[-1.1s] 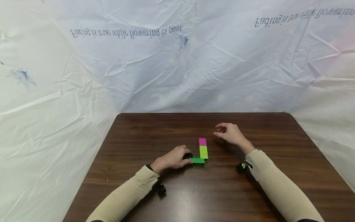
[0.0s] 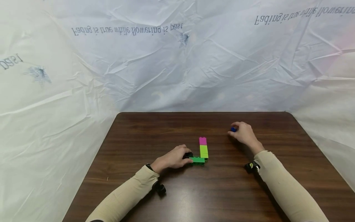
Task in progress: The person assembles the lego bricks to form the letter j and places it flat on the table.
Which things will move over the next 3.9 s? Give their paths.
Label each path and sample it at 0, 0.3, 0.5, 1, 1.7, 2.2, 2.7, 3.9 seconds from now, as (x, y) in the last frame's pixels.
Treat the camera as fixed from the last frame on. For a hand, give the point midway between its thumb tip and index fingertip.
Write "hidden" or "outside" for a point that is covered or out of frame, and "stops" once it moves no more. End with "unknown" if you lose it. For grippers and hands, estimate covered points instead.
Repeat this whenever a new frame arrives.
small blue lego brick: (234, 129) (234, 129) (234, 129) (231, 125) (229, 127) (224, 126) (216, 125) (201, 128)
left hand: (194, 159) (194, 159) (194, 158) (191, 152) stops
right hand: (232, 129) (235, 129) (236, 129) (235, 124) (233, 126) (227, 126) (218, 125) (203, 128)

